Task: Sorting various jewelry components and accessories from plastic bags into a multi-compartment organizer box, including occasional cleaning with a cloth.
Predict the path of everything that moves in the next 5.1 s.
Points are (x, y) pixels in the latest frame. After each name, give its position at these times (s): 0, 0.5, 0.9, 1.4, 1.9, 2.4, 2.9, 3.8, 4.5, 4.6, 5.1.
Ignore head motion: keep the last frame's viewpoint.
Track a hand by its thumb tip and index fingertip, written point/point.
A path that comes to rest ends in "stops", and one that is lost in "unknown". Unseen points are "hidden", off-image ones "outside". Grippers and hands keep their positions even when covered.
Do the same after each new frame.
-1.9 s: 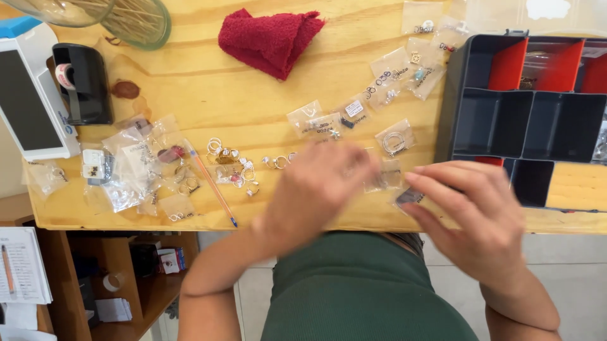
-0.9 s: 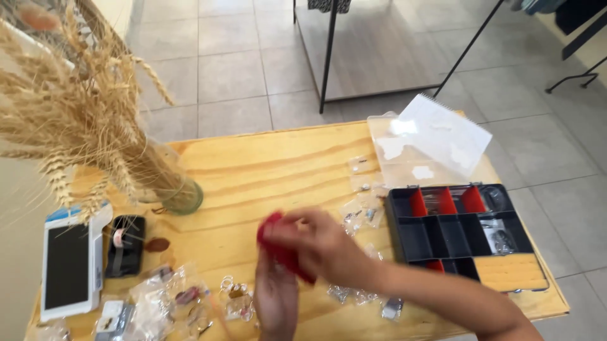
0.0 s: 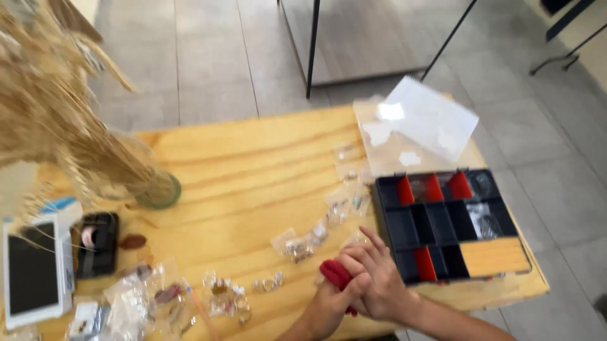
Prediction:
red cloth: (338, 278) (328, 321) (325, 292) (325, 292) (325, 292) (322, 293) (316, 296) (316, 296) (303, 308) (313, 314) outside
small clear bag of silver jewelry: hidden (296, 278) (370, 292) (391, 305) (452, 174) (441, 177) (440, 178) hidden hidden hidden hidden
small bag with silver hoops: (349, 242) (349, 242) (349, 242) (349, 242) (349, 242) (349, 242) (349, 242) (355, 246) (296, 267) (298, 267) (305, 266)
left hand: (367, 275)/(375, 259) (291, 274)/(299, 268) (363, 296)/(368, 290) (386, 293)/(392, 270) (360, 302)/(353, 279) (324, 306)/(323, 303) (318, 307)/(315, 304) (314, 302)/(312, 287) (294, 281)/(294, 264) (304, 279)/(311, 274) (316, 300)/(308, 270)
right hand: (348, 284)/(337, 263) (330, 317)/(322, 301) (375, 297)/(364, 291) (398, 299)/(396, 297) (459, 168)/(468, 167) (440, 173)/(447, 168) (436, 173)/(455, 168) (355, 237)/(355, 234) (306, 331)/(299, 296) (308, 326)/(305, 302) outside

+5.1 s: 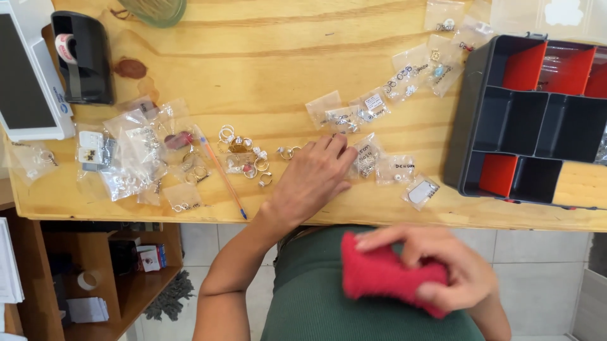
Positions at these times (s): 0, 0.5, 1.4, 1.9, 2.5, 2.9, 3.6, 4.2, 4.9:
red cloth: (391, 275) (416, 186) (331, 197) (320, 186) (320, 186) (320, 186) (320, 186) (348, 193) (325, 173)
small bag with silver hoops: (354, 156) (365, 159) (303, 150) (451, 224) outside (592, 73) (593, 69) hidden hidden
left hand: (348, 188)/(348, 155) (350, 159)/(348, 147) (293, 154)/(283, 147) (463, 223)/(463, 221) (468, 204)/(465, 190) (473, 213)/(475, 201) (472, 210)/(474, 208) (356, 216)/(353, 168) (371, 192)/(367, 171)
right hand: (414, 289)/(417, 271) (417, 192)/(438, 178) (365, 208)/(340, 200) (470, 223)/(479, 213) outside (600, 74)/outside (582, 65)/outside (594, 80)/outside (431, 249)/(426, 227)

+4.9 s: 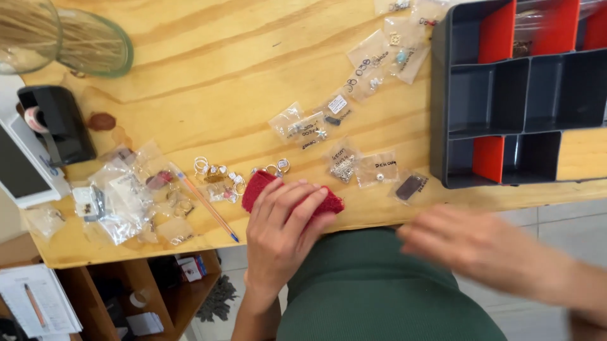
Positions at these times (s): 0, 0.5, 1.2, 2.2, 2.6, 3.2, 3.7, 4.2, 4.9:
red cloth: (289, 195) (323, 254) (507, 217) (439, 140) (415, 192) (391, 190) (389, 197) stops
small labeled bag with chain: (342, 158) (342, 158) (369, 168) (386, 194) (419, 197) (475, 200) (601, 17) (590, 18) hidden
small bag with bunched silver chain: (343, 171) (343, 171) (343, 171) (343, 171) (343, 171) (343, 171) (343, 171) (343, 171) (330, 170)
left hand: (334, 211)/(323, 191) (342, 164)/(328, 150) (377, 173)/(374, 154) (387, 205)/(398, 170) (358, 215)/(386, 204) (408, 209)/(431, 190) (399, 217)/(416, 200) (346, 177)/(353, 162) (332, 168)/(327, 169)
right hand: (410, 258)/(402, 235) (320, 274)/(315, 243) (489, 242)/(556, 236) (431, 169)/(448, 118) (404, 204)/(404, 179) (522, 194)/(504, 203) outside (593, 15)/outside (427, 240)/(431, 194)

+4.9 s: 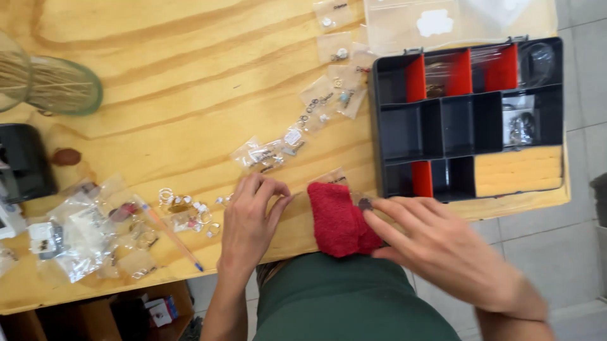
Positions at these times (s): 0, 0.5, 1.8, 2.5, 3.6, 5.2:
red cloth: (341, 222) (366, 251) (421, 155) (302, 190) (289, 182) (289, 182)
small bag with bunched silver chain: (287, 197) (290, 186) (314, 201) (278, 208) (409, 202) hidden
left hand: (288, 195)/(283, 196) (278, 201)/(288, 175) (302, 229)/(306, 218) (240, 223)/(237, 202) (389, 205)/(383, 186) (225, 285)/(226, 269)
right hand: (372, 257)/(370, 214) (359, 272)/(355, 248) (421, 152)/(407, 127) (286, 210)/(281, 174) (402, 226)/(413, 204) unknown

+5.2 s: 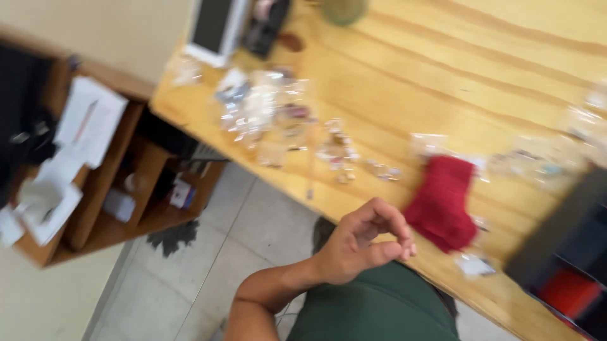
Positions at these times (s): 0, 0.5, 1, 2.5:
left hand: (398, 246)/(400, 234) (213, 174)/(208, 172) (238, 133)/(235, 105) (417, 217)/(402, 211)

